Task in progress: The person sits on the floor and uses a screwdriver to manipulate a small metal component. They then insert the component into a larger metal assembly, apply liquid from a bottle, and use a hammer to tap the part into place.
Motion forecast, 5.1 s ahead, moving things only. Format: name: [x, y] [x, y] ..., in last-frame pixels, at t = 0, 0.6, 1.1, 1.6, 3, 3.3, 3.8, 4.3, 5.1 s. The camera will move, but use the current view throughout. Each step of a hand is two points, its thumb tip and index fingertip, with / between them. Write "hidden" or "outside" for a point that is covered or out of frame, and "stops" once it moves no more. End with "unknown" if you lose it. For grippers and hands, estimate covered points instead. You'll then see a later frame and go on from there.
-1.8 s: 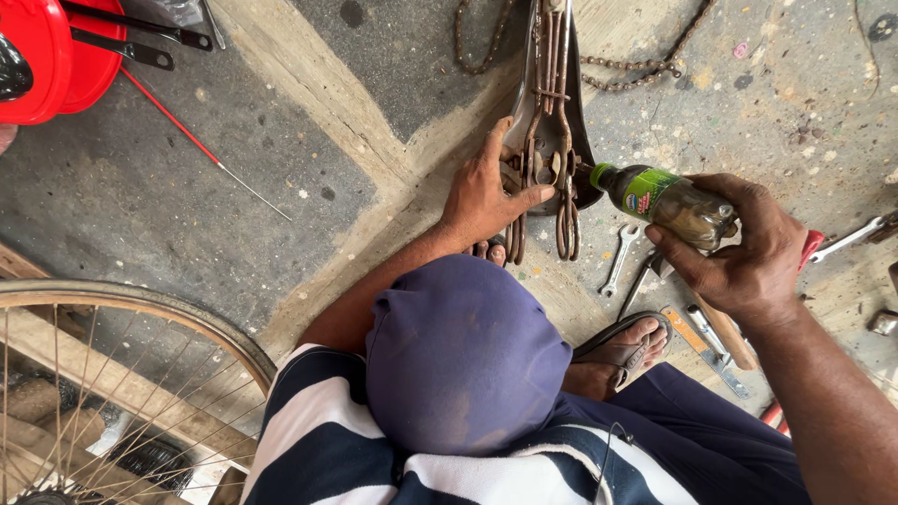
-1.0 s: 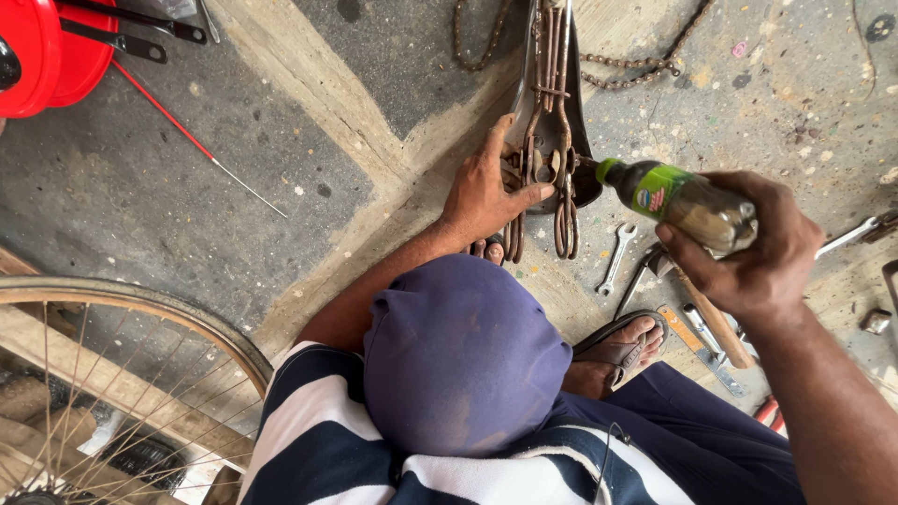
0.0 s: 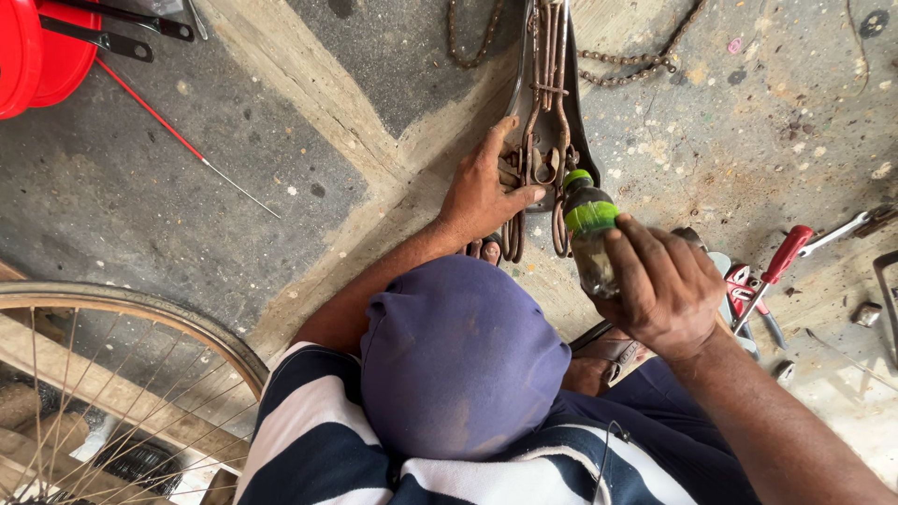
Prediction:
plastic oil bottle with green label: [592, 233] [584, 236] [579, 232] [714, 203] [650, 212] [651, 213] [645, 209] [614, 205] [597, 202]
left hand: [540, 193]/[509, 116] [542, 194]/[512, 117] [541, 193]/[514, 119] [539, 195]/[512, 121] [539, 197]/[521, 126] [544, 198]/[521, 124] [539, 196]/[515, 123] [536, 194]/[504, 124] [525, 200]/[494, 131]
right hand: [586, 258]/[613, 224] [588, 259]/[604, 231] [581, 252]/[594, 225] [699, 223]/[777, 188] [627, 234]/[689, 200] [626, 227]/[688, 194] [624, 230]/[670, 203] [600, 225]/[657, 188] [581, 225]/[636, 189]

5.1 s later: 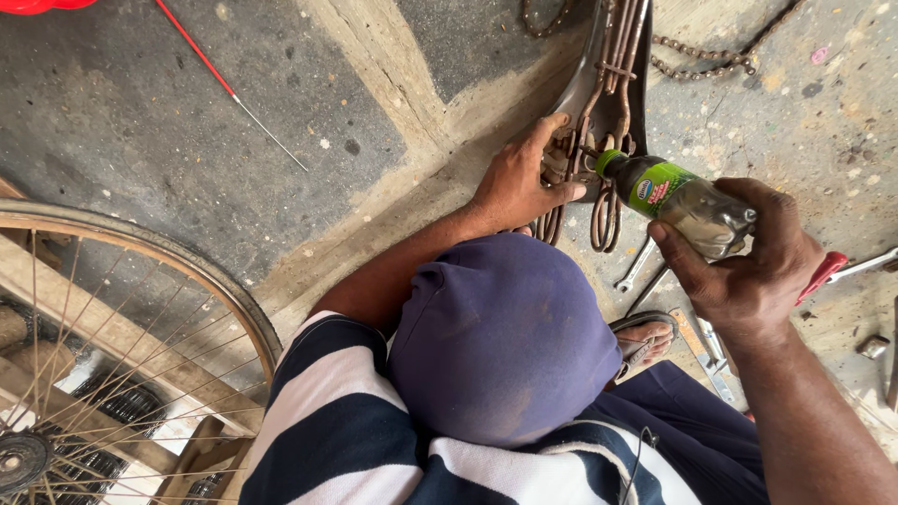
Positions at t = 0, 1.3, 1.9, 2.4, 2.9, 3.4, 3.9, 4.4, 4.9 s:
plastic oil bottle with green label: [678, 202] [675, 205] [669, 201] [694, 196] [750, 198] [829, 231] [801, 201] [786, 204] [798, 205]
bicycle saddle with rusty springs: [606, 107] [599, 110] [598, 109] [602, 110] [613, 114] [742, 83] [767, 79] stops
left hand: [580, 190]/[559, 112] [582, 192]/[555, 113] [580, 192]/[552, 113] [578, 193]/[551, 114] [542, 158]/[528, 99] [609, 163]/[620, 106] [616, 166]/[628, 107] stops
right hand: [656, 223]/[725, 193] [654, 225]/[722, 192] [652, 227]/[717, 192] [687, 211]/[749, 187] [766, 226]/[795, 193] [818, 259]/[896, 231] [774, 227]/[866, 189] [758, 227]/[838, 197] [769, 232]/[855, 196]

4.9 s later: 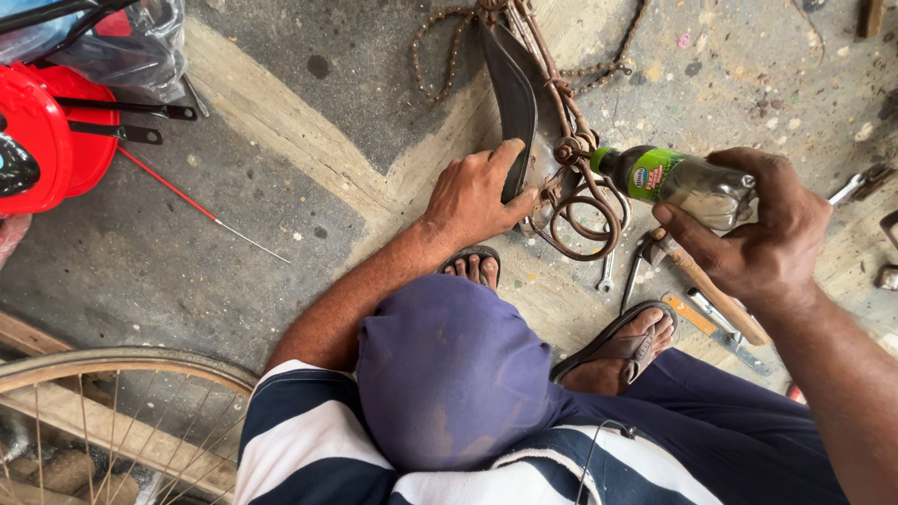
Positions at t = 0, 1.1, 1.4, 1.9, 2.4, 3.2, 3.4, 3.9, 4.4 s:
plastic oil bottle with green label: [673, 181] [704, 167] [646, 184] [612, 197] [631, 191] [654, 173] [573, 143] outside hidden
bicycle saddle with rusty springs: [543, 112] [525, 124] [495, 142] [491, 139] [494, 139] [496, 132] stops
left hand: [529, 192]/[516, 139] [476, 191]/[475, 152] [447, 199]/[444, 157] [448, 198]/[445, 159] [448, 200]/[447, 161] [467, 180]/[444, 146] [525, 185]/[532, 118] outside [433, 156]/[408, 134]
right hand: [661, 210]/[713, 161] [696, 188]/[751, 152] [640, 203]/[688, 164] [604, 223]/[645, 173] [620, 215]/[645, 189] [663, 184]/[691, 165] [612, 167]/[609, 128] [658, 171]/[662, 135] [671, 197]/[684, 186]

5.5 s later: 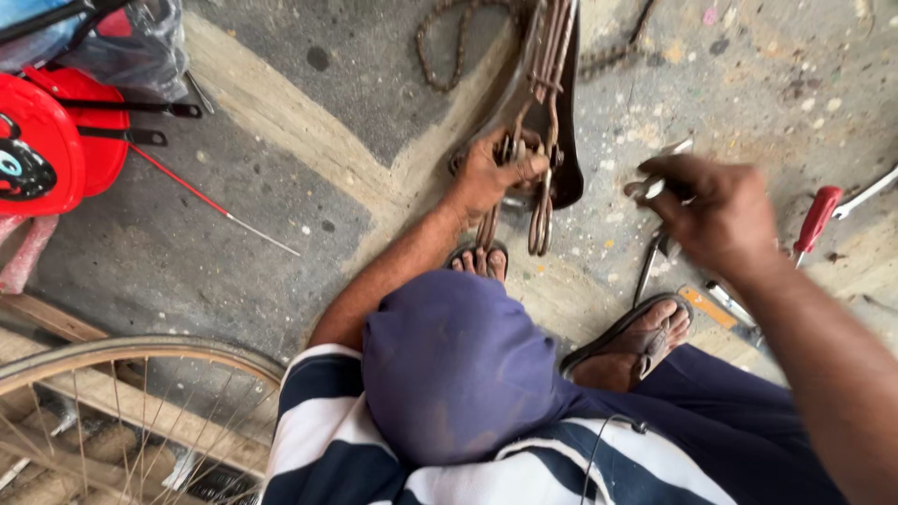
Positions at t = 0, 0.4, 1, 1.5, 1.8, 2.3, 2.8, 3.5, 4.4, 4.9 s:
bicycle saddle with rusty springs: [536, 119] [544, 113] [549, 107] [549, 109] [547, 112] [545, 106] [547, 108] [554, 112] stops
small silver open-ended wrench: [657, 171] [621, 170] [610, 107] [580, 206] [609, 106] [609, 111] [608, 113] [609, 103] [600, 189] [604, 189]
left hand: [541, 164]/[535, 141] [550, 160]/[542, 149] [552, 170]/[545, 153] [552, 168]/[544, 153] [557, 169]/[547, 150] [552, 168]/[544, 154] [554, 169]/[545, 155] stops
right hand: [638, 191]/[644, 165] [624, 167]/[638, 157] [615, 73]/[619, 87] [577, 211]/[588, 203] [626, 64]/[614, 76] [626, 79]/[616, 99] [621, 90]/[615, 107] [607, 80]/[603, 95] [595, 173]/[595, 165] [600, 184]/[598, 183]

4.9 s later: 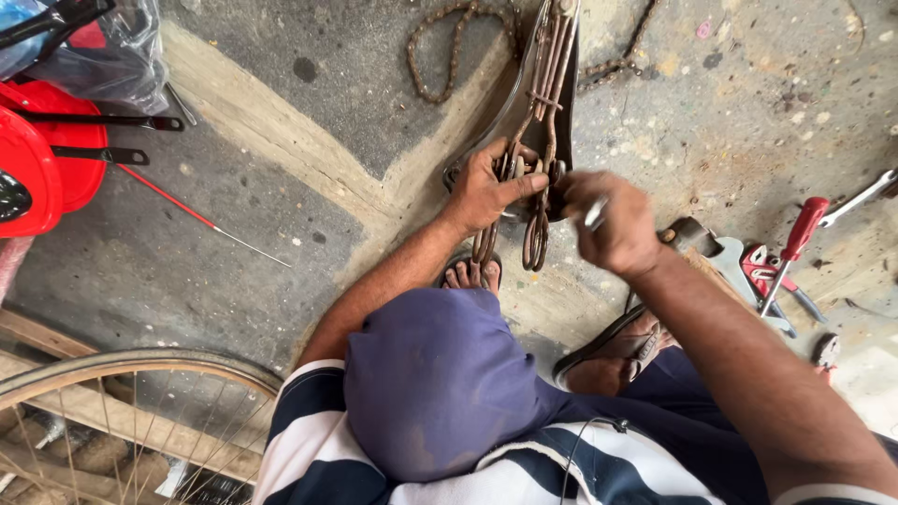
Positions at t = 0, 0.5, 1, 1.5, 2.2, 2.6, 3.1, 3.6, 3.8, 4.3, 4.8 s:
small silver open-ended wrench: [585, 203] [592, 194] [588, 181] [578, 190] [584, 116] [606, 123] [586, 115] [595, 109] [597, 171] [591, 160] [604, 137]
right hand: [581, 199]/[580, 196] [583, 183]/[578, 175] [576, 165]/[565, 175] [576, 160]/[575, 154] [599, 71]/[593, 86] [598, 106]/[591, 119] [600, 85]/[592, 99] [620, 74]/[610, 89] [584, 153]/[573, 157] [579, 137]/[569, 148] [602, 135]/[592, 134]

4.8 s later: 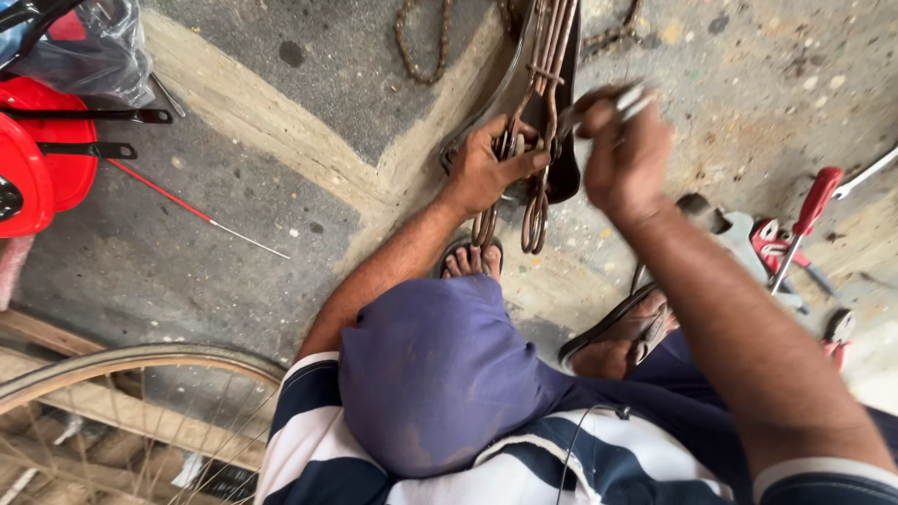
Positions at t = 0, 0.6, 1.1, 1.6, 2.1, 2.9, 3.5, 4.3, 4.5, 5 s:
bicycle saddle with rusty springs: [535, 109] [534, 112] [535, 111] [532, 108] [534, 109] [534, 76] [517, 63] [527, 26] [514, 82] [550, 77]
small silver open-ended wrench: [600, 115] [618, 99] [614, 106] [575, 161] [586, 129] [609, 156] [623, 172] stops
hammer with wooden handle: [727, 254] [727, 254] [727, 254] [727, 254] [727, 254] [727, 254] [727, 254] [727, 254] [727, 254] [774, 259]
chrome socket wrench: hidden hidden hidden hidden hidden [736, 276] [736, 276] [736, 276] [721, 282] [682, 297]
left hand: [544, 159]/[534, 143] [544, 163]/[534, 143] [543, 161]/[532, 143] [542, 155]/[532, 139] [545, 157]/[533, 134] [528, 140]/[523, 116] [515, 126]/[506, 95] [523, 98]/[514, 54] [465, 84]/[495, 71] [501, 87]/[548, 95]
right hand: [598, 113]/[589, 113] [627, 87]/[615, 84] [621, 78]/[608, 84] [576, 139]/[579, 125] [590, 107]/[580, 107] [624, 121]/[626, 122] [823, 154]/[831, 166] [736, 256]/[749, 253] [697, 286]/[687, 261] [689, 257]/[701, 217]

